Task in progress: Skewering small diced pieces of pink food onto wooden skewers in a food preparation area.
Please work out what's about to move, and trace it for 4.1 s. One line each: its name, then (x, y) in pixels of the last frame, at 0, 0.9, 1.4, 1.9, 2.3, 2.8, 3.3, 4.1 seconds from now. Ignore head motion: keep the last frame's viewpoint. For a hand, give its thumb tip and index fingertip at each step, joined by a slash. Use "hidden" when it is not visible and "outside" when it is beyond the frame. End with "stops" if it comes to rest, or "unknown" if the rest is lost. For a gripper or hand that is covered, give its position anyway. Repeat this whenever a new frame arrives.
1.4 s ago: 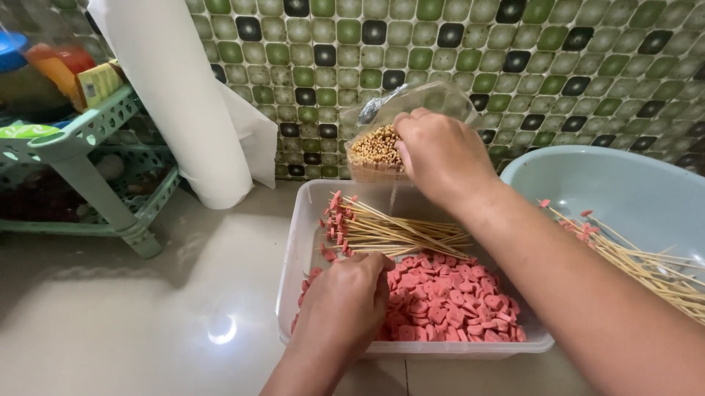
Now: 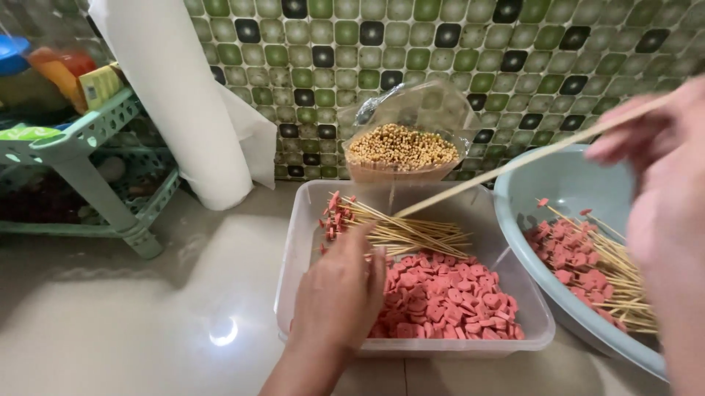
single wooden skewer: (531, 156) (467, 247) (432, 251) (429, 248) (420, 257) (418, 261) (415, 250) (415, 255)
left hand: (383, 252)/(375, 229) (367, 271)/(355, 227) (381, 302)/(366, 307) (385, 293)/(359, 302) (350, 247)/(353, 239) (340, 225)/(347, 217) (343, 223)/(342, 218) (349, 232)/(346, 222)
right hand: (669, 90)/(625, 110) (509, 253)/(495, 266) (459, 268)/(459, 280) (461, 267)/(462, 280) (455, 278)/(443, 276) (453, 283)/(438, 272) (457, 279)/(444, 266) (454, 280)/(442, 267)

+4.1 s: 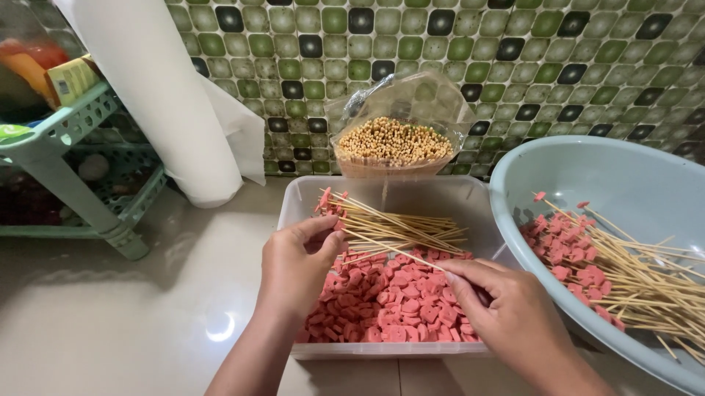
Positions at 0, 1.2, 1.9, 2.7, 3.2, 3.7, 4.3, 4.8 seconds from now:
single wooden skewer: (410, 255) (400, 215) hidden hidden hidden hidden hidden hidden
bunch of skewers with pink pieces: (386, 222) (386, 222) (375, 214) (410, 203) (626, 254) (613, 264) stops
bunch of skewers with pink pieces: (383, 236) (383, 236) (383, 236) (383, 236) (383, 236) (383, 236) (369, 231) (365, 237)
left hand: (341, 233)/(339, 222) (376, 284)/(380, 291) (368, 281)/(361, 296) (391, 165)/(411, 176) (583, 225)/(579, 187) (482, 206)/(490, 191) (207, 234)/(216, 218) (222, 239)/(227, 220)
right hand: (450, 281)/(438, 266) (425, 221)/(419, 228) (401, 225)/(383, 222) (453, 221)/(427, 230) (601, 268)/(587, 246) (536, 238)/(522, 227) (377, 260)/(367, 207) (364, 254)/(367, 223)

